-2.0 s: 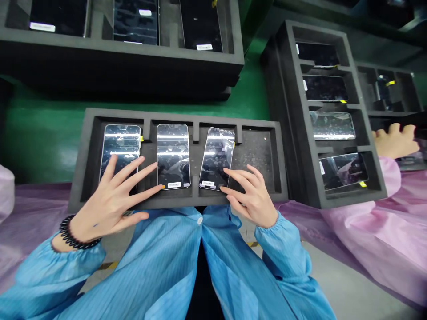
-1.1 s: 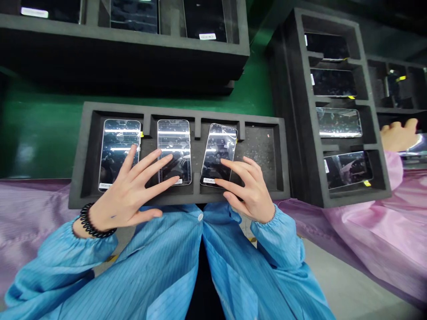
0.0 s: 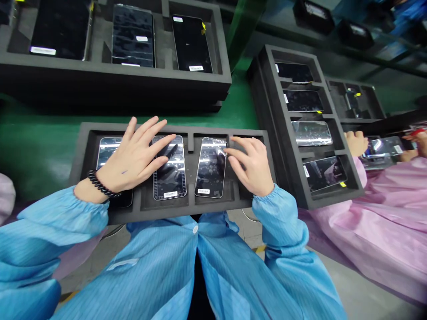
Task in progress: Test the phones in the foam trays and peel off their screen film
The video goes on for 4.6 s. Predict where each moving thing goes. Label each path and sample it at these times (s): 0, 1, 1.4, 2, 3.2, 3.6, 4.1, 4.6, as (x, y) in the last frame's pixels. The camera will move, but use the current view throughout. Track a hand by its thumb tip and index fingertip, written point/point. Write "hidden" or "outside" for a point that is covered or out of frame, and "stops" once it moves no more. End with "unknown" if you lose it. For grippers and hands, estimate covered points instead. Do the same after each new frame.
left hand: (166, 156)/(178, 137) (174, 149)/(181, 137) (172, 150)/(179, 138) (154, 156)/(155, 140) (158, 199)/(157, 173) (159, 215)/(158, 186) (158, 227)/(159, 197) (156, 230)/(162, 200)
right hand: (230, 156)/(224, 153) (207, 149)/(203, 140) (209, 151)/(205, 142) (226, 154)/(223, 146) (224, 179)/(220, 172) (222, 188)/(220, 182) (222, 201)/(219, 195) (222, 205)/(218, 197)

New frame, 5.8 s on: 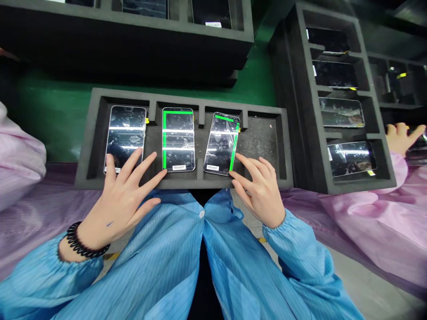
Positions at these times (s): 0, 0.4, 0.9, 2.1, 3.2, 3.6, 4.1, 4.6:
left hand: (159, 195)/(169, 171) (166, 192)/(176, 169) (180, 190)/(193, 168) (184, 189)/(197, 168) (184, 141)/(192, 129) (182, 130)/(193, 118) (185, 118)/(192, 108) (185, 121)/(192, 109)
right hand: (234, 180)/(229, 174) (227, 182)/(223, 173) (215, 180)/(209, 171) (210, 182)/(205, 171) (216, 146)/(210, 141) (219, 131)/(213, 128) (221, 121)/(216, 114) (218, 123)/(213, 118)

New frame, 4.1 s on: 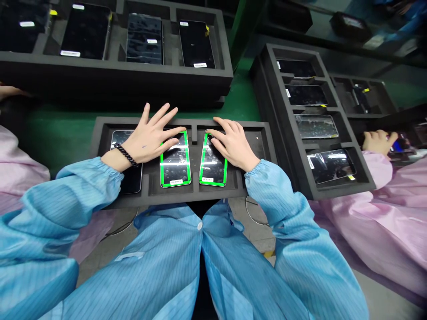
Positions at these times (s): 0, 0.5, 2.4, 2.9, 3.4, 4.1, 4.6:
left hand: (179, 139)/(185, 128) (179, 142)/(186, 129) (123, 182)/(132, 153) (125, 199)/(129, 180) (128, 183)/(134, 163) (134, 179)/(141, 153) (133, 179)/(139, 152)
right hand: (212, 139)/(207, 133) (209, 140)/(205, 136) (220, 176)/(211, 175) (236, 186)/(230, 188) (234, 185)/(227, 188) (226, 147)/(225, 139) (226, 143)/(226, 142)

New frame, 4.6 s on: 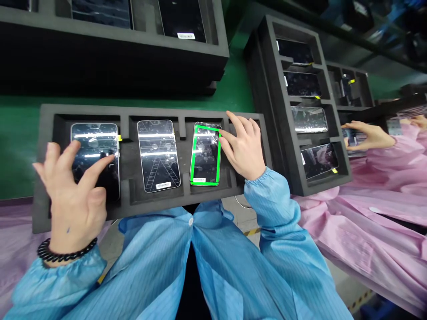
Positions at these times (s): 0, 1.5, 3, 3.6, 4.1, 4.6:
right hand: (219, 138)/(218, 137) (215, 162)/(216, 153) (214, 181)/(210, 170) (222, 142)/(217, 135) (210, 143)/(207, 137) (203, 170)/(198, 165)

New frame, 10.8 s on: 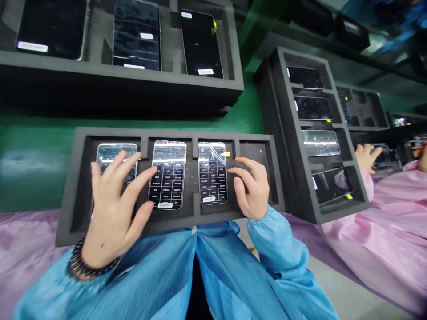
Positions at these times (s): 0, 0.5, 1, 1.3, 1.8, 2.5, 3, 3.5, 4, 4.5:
left hand: (144, 198)/(153, 166) (158, 185)/(167, 159) (170, 185)/(180, 165) (171, 187)/(181, 171) (120, 193)/(81, 162) (100, 169)/(62, 139) (119, 205)/(64, 167) (95, 177)/(103, 151) (87, 187)/(102, 160) (80, 200)/(77, 160)
right hand: (237, 175)/(229, 172) (233, 183)/(226, 175) (231, 182)/(226, 167) (231, 182)/(227, 169) (238, 181)/(230, 168) (237, 184)/(229, 172) (230, 181)/(223, 171) (231, 180)/(226, 171) (235, 180)/(228, 171) (244, 185)/(235, 174)

